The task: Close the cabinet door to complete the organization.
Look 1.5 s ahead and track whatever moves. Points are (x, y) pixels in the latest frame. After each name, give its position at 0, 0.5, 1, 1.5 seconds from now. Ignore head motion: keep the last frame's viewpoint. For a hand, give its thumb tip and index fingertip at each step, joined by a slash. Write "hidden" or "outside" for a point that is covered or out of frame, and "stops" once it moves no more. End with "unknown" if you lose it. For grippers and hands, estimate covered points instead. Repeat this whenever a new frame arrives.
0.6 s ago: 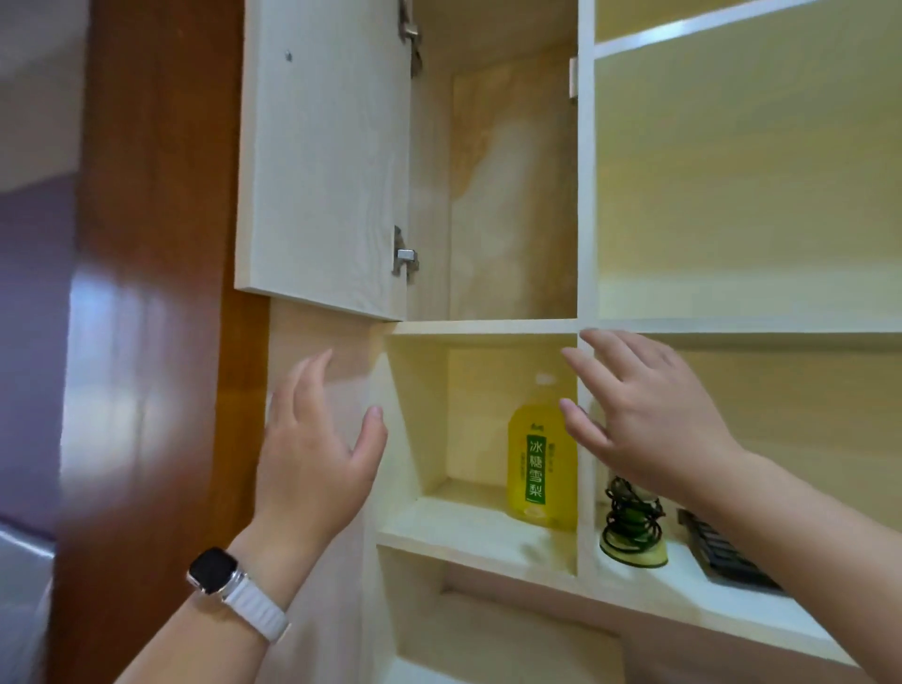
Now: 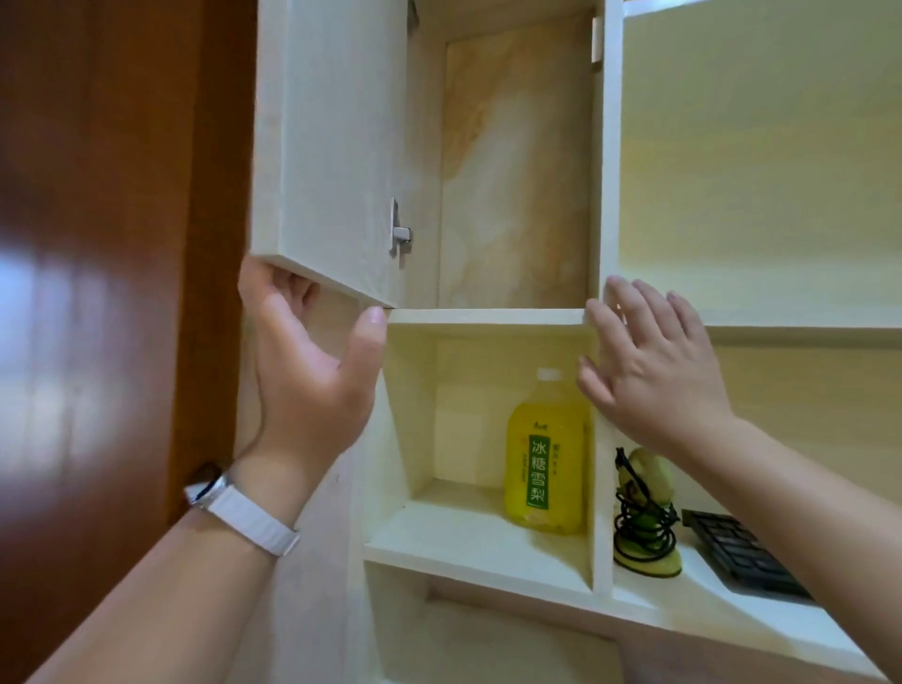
white wooden cabinet door: (330, 141) (454, 153) (486, 178) (490, 188)
left hand: (374, 305)/(303, 228) (521, 333)/(463, 241) (559, 340)/(523, 259) (572, 352)/(554, 283)

